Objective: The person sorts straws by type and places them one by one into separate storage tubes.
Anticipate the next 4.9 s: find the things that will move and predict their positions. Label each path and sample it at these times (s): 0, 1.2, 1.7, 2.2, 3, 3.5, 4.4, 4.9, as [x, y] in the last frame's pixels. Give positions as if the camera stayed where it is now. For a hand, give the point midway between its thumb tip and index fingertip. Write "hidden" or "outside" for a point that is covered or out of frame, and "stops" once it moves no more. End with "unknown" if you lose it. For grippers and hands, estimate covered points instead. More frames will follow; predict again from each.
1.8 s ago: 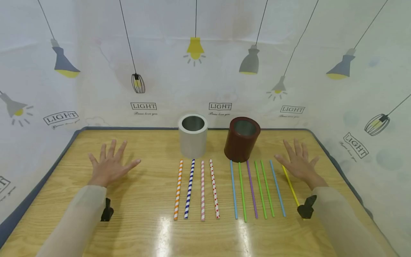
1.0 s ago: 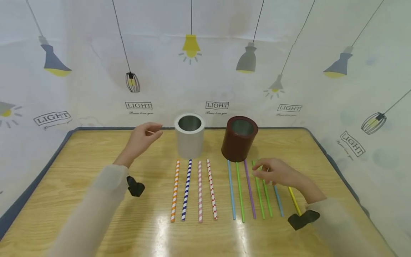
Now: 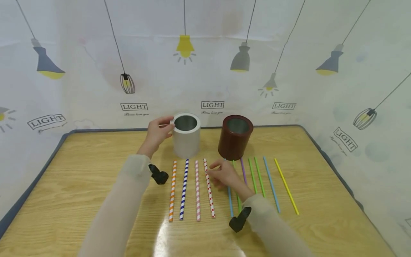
white straw with red dots: [209, 188] [209, 188] [213, 182] [213, 163] [200, 125] [193, 103] [187, 115] [182, 117]
right hand: [208, 169] [206, 171] [208, 164] [209, 145] [199, 110] [193, 89] [187, 104] [183, 114]

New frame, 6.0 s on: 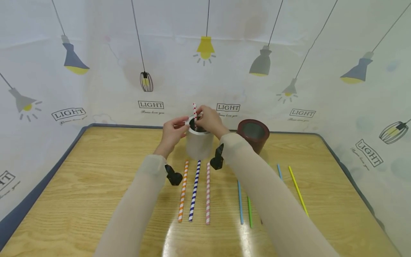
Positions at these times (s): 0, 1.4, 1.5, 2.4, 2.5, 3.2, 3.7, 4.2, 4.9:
right hand: [197, 119] [211, 125] [212, 128] [213, 156] [213, 158] [211, 163] [209, 165] stops

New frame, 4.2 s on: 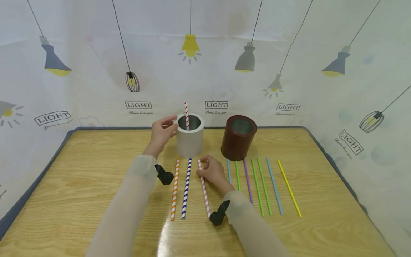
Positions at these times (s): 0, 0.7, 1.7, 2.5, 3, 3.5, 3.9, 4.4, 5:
pink and white striped straw: [204, 188] [204, 190] [204, 185] [203, 163] [205, 146] [204, 127] [200, 109] [194, 95] [196, 98]
right hand: [199, 164] [201, 164] [199, 157] [199, 137] [201, 120] [199, 103] [193, 87] [190, 72] [196, 75]

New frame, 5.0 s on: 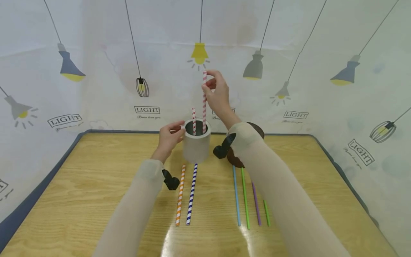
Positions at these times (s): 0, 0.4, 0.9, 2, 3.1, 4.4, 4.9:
pink and white striped straw: [204, 104] [206, 113] [205, 117] [199, 121] stops
right hand: [204, 81] [207, 94] [206, 104] [200, 115] [203, 116] [209, 140] [203, 157]

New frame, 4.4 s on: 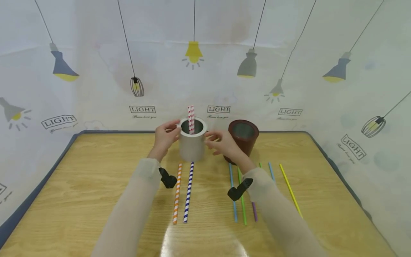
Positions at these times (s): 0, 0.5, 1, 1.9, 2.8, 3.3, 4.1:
blue and white striped straw: [189, 192] [189, 192] [189, 192] [189, 192] [195, 192] [197, 191] [202, 185]
right hand: [205, 139] [199, 156] [196, 160] [193, 164] [193, 166] [193, 165] [200, 158]

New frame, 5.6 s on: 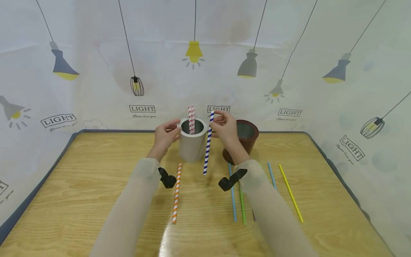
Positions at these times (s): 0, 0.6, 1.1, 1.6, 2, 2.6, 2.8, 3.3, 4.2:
blue and white striped straw: [209, 143] [211, 110] [207, 97] [206, 110] [203, 114] [199, 118] [199, 119] [198, 120] [195, 120]
right hand: [212, 117] [215, 86] [215, 74] [210, 90] [204, 102] [201, 110] [200, 112] [198, 113] [202, 110]

